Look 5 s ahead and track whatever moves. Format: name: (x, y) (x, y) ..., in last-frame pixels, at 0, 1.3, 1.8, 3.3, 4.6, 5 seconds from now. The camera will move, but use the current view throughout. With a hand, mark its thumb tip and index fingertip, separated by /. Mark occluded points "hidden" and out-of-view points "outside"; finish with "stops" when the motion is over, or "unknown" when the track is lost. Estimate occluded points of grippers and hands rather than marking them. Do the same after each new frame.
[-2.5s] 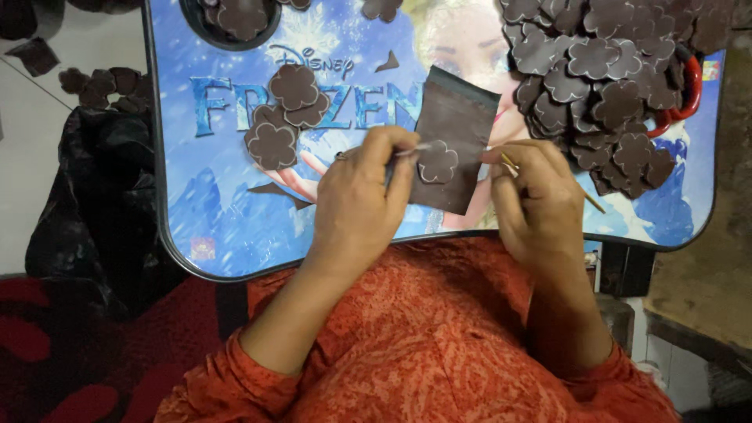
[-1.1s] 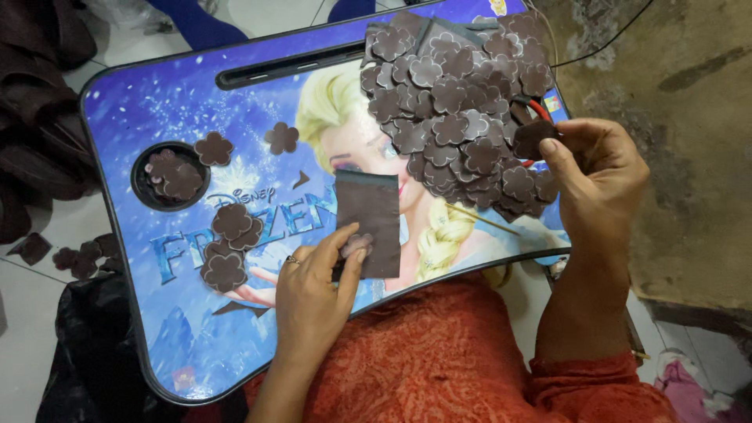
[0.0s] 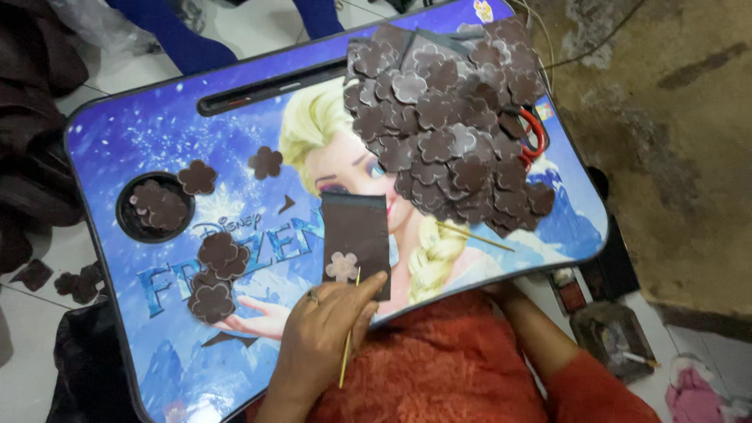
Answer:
pale pink flower template: (342, 267) (342, 267) (342, 267) (346, 260) (357, 247) (354, 250)
thin yellow marking pen: (349, 331) (348, 292) (352, 303) (357, 268) (389, 240) (384, 248)
brown leather flower cutout: (210, 302) (210, 302) (210, 302) (208, 289) (346, 254) (345, 255)
left hand: (374, 305)/(376, 273) (359, 278)/(363, 244) (373, 278)/(360, 239) (179, 315)/(165, 300) (350, 279)/(322, 245) (336, 281)/(319, 252)
right hand: (464, 247)/(461, 235) (439, 173)/(436, 164) (493, 284)/(484, 278) (337, 280)/(333, 250) (360, 244)/(364, 233) (355, 249)/(355, 238)

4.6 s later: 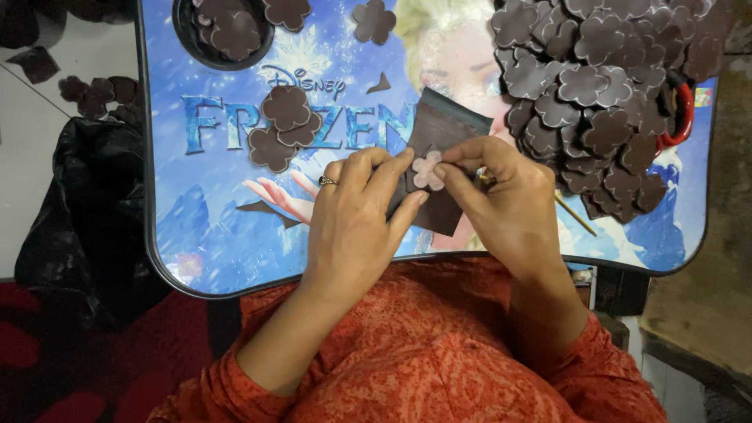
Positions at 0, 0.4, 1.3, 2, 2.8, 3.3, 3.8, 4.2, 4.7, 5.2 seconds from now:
thin yellow marking pen: (479, 174) (473, 180) (463, 192) (478, 203) (479, 201) (477, 199) (475, 198) (476, 198) (523, 185) (457, 184)
left hand: (420, 200)/(408, 151) (404, 197)/(401, 157) (412, 196)/(404, 151) (415, 194)/(412, 161) (413, 190)/(410, 157) (413, 191)/(408, 157) (413, 191)/(410, 156) (416, 193)/(424, 156) (412, 215)/(429, 169) (414, 222)/(422, 173)
right hand: (443, 167)/(453, 157) (437, 169)/(444, 158) (431, 172)/(441, 166) (445, 188)/(450, 169) (442, 185)/(448, 168) (442, 187)/(449, 168) (442, 185)/(449, 168) (444, 187)/(452, 170) (524, 174)/(504, 171) (450, 176)/(448, 176)

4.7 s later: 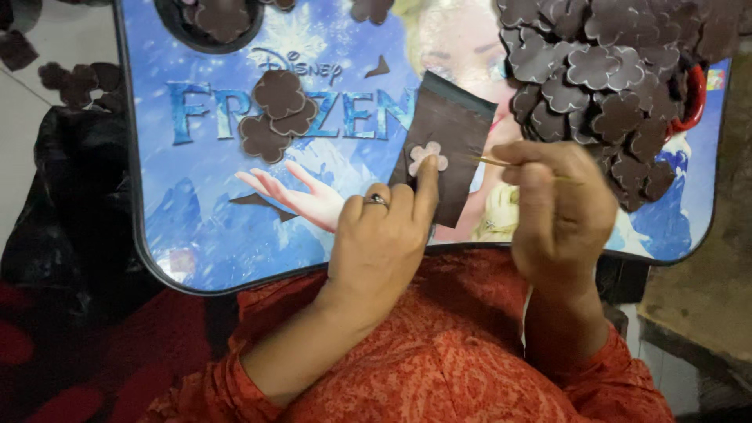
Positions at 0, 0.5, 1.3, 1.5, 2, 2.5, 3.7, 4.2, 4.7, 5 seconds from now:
thin yellow marking pen: (529, 170) (459, 170) (454, 177) (457, 176) (463, 153) (480, 145) (490, 150) (485, 168) (490, 179) (489, 177)
right hand: (531, 158)/(509, 156) (451, 162)/(449, 162) (443, 169)/(437, 171) (443, 165)/(440, 166) (456, 143)/(453, 149) (474, 130)/(471, 145) (482, 131)/(478, 146) (480, 152)/(479, 160) (483, 167)/(478, 176) (487, 164)/(480, 178)

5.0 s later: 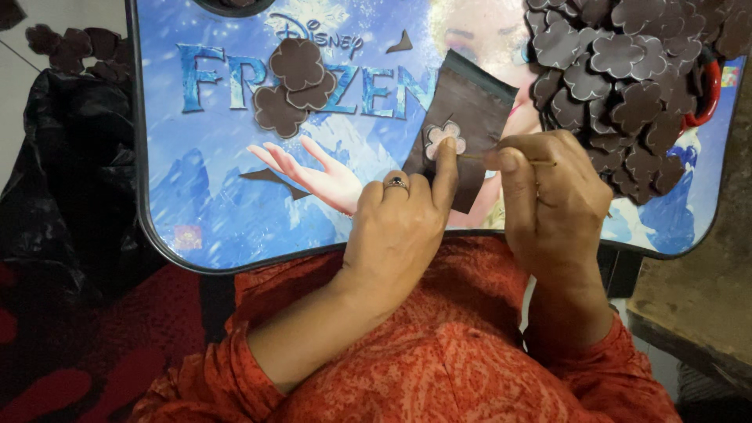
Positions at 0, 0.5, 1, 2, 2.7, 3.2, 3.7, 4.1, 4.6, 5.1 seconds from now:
pale pink flower template: (444, 140) (446, 141) (446, 142) (453, 147) (451, 146) (451, 148) (451, 148) (460, 149) (444, 87) (439, 94)
thin yellow marking pen: (509, 160) (507, 165) (502, 174) (491, 178) (493, 174) (492, 176) (497, 182) (553, 190) (511, 154) (503, 153)
left hand: (422, 196)/(445, 138) (421, 193)/(446, 137) (421, 194)/(445, 138) (433, 143)/(444, 141) (433, 140)/(441, 135) (435, 141)/(444, 136) (437, 142)/(443, 137) (460, 160)/(446, 119) (435, 91)/(416, 87) (423, 90)/(411, 85)
right hand: (508, 146)/(500, 160) (506, 153)/(501, 160) (498, 162)/(495, 173) (485, 165)/(482, 173) (487, 162)/(482, 169) (486, 163)/(481, 173) (490, 167)/(485, 178) (561, 170)/(533, 182) (478, 162)/(489, 144) (444, 166)/(471, 132)

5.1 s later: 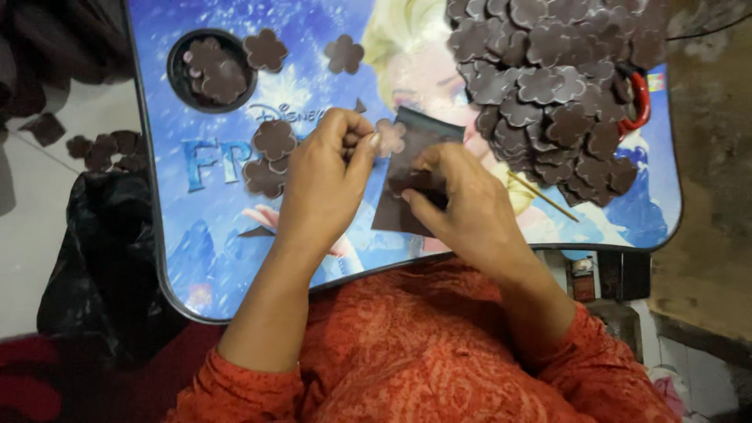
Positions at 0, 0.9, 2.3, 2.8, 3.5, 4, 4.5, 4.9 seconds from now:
pale pink flower template: (389, 137) (418, 179) (459, 167) (426, 188) (421, 190) stops
thin yellow marking pen: (454, 177) (442, 178) hidden (472, 182) (460, 186) (457, 186) (453, 186) (460, 187)
brown leather flower cutout: (274, 137) (270, 129) (409, 189) (423, 191) stops
left hand: (374, 137)/(364, 135) (336, 156)/(321, 138) (405, 197)/(388, 168) (424, 217)/(398, 183) (422, 214)/(394, 191) (406, 201)/(394, 192) (410, 204)/(399, 194) (411, 205)/(400, 197)
right hand: (408, 196)/(424, 164) (426, 178)/(430, 160) (477, 165)/(477, 154) (442, 189)/(444, 163) (436, 188)/(435, 166) (431, 186)/(434, 170) (436, 193)/(434, 170) (442, 204)/(435, 172)

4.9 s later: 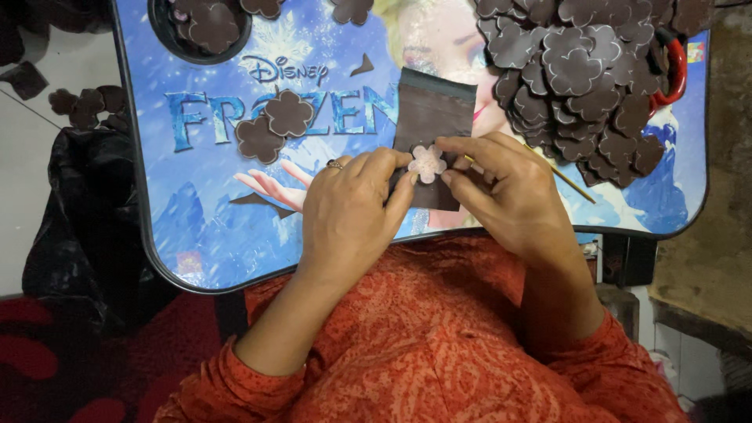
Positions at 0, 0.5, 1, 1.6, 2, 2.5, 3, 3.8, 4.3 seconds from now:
thin yellow marking pen: (470, 159) (470, 158) (470, 159) (467, 160) (466, 161) (522, 160) (460, 176) (455, 170) (457, 164)
left hand: (416, 176)/(404, 167) (415, 175)/(403, 166) (415, 174)/(406, 166) (412, 179)/(406, 167) (411, 184)/(419, 152) (409, 207)/(427, 159) (415, 210)/(424, 156) (416, 210)/(423, 164) (415, 210)/(419, 162)
right hand: (449, 176)/(444, 140) (446, 175)/(443, 141) (447, 174)/(443, 139) (448, 172)/(442, 139) (448, 173)/(442, 140) (541, 145)/(509, 140) (452, 169)/(444, 171) (445, 160)/(435, 169) (446, 154)/(439, 163)

